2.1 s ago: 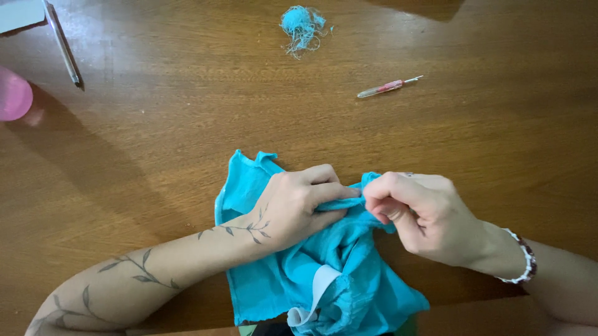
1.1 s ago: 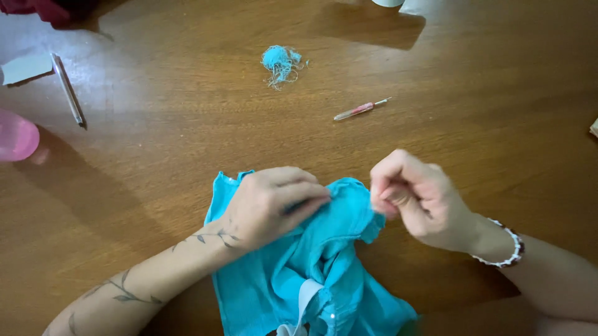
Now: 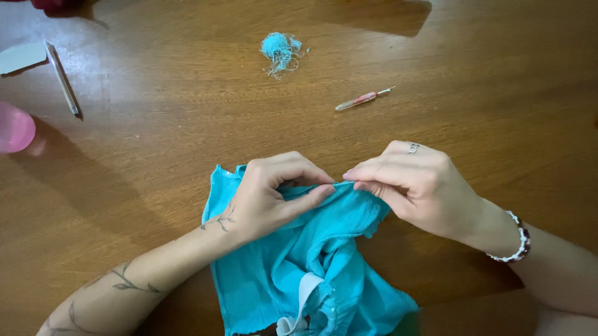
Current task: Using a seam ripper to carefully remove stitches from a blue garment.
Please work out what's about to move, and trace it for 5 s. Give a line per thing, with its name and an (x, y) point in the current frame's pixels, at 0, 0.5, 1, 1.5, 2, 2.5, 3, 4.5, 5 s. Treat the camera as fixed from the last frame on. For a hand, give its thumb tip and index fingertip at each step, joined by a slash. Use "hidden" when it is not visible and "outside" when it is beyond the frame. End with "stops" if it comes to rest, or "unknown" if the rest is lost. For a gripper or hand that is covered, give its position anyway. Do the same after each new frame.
blue garment: (304, 250) (305, 252) (308, 250) (311, 254) (322, 251) (326, 242) (337, 235) (315, 263) (332, 240)
left hand: (331, 191)/(333, 187) (339, 211)/(338, 191) (326, 193)/(332, 190) (313, 188)/(309, 184) (302, 191)/(309, 182) (278, 193)/(279, 179) (269, 194)/(252, 179) (349, 202)/(348, 198) (318, 170)/(324, 167)
right hand: (357, 185)/(348, 177) (362, 183)/(373, 194) (366, 168)/(368, 185) (392, 155)/(394, 164) (369, 177)/(398, 182) (370, 164)/(405, 171) (399, 137)/(428, 158) (361, 188)/(400, 201) (396, 135)/(405, 142)

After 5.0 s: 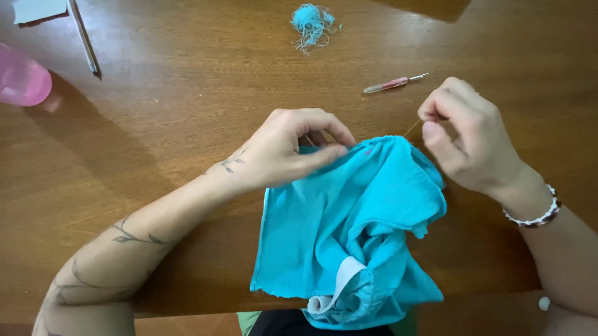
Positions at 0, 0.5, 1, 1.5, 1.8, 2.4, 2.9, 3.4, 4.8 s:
blue garment: (353, 224) (352, 218) (355, 214) (359, 214) (362, 217) (355, 214) (358, 219) (358, 222) (363, 229)
red and clear seam ripper: (394, 83) (394, 83) (398, 90) (438, 138) (443, 148) (433, 163) (425, 174) (439, 181) (464, 181)
left hand: (345, 151)/(352, 148) (349, 139)/(346, 142) (352, 151)/(358, 156) (360, 167)/(375, 176) (362, 169)/(375, 181) (365, 181)/(368, 166) (361, 170)/(368, 172) (359, 179)/(368, 191) (368, 192)/(376, 206)
right hand: (429, 122)/(436, 132) (396, 116)/(427, 130) (397, 86)/(389, 72) (438, 142)/(448, 98) (446, 150)/(460, 107) (452, 146)/(434, 142) (395, 192)/(393, 170) (407, 205)/(403, 182) (487, 178)/(466, 147)

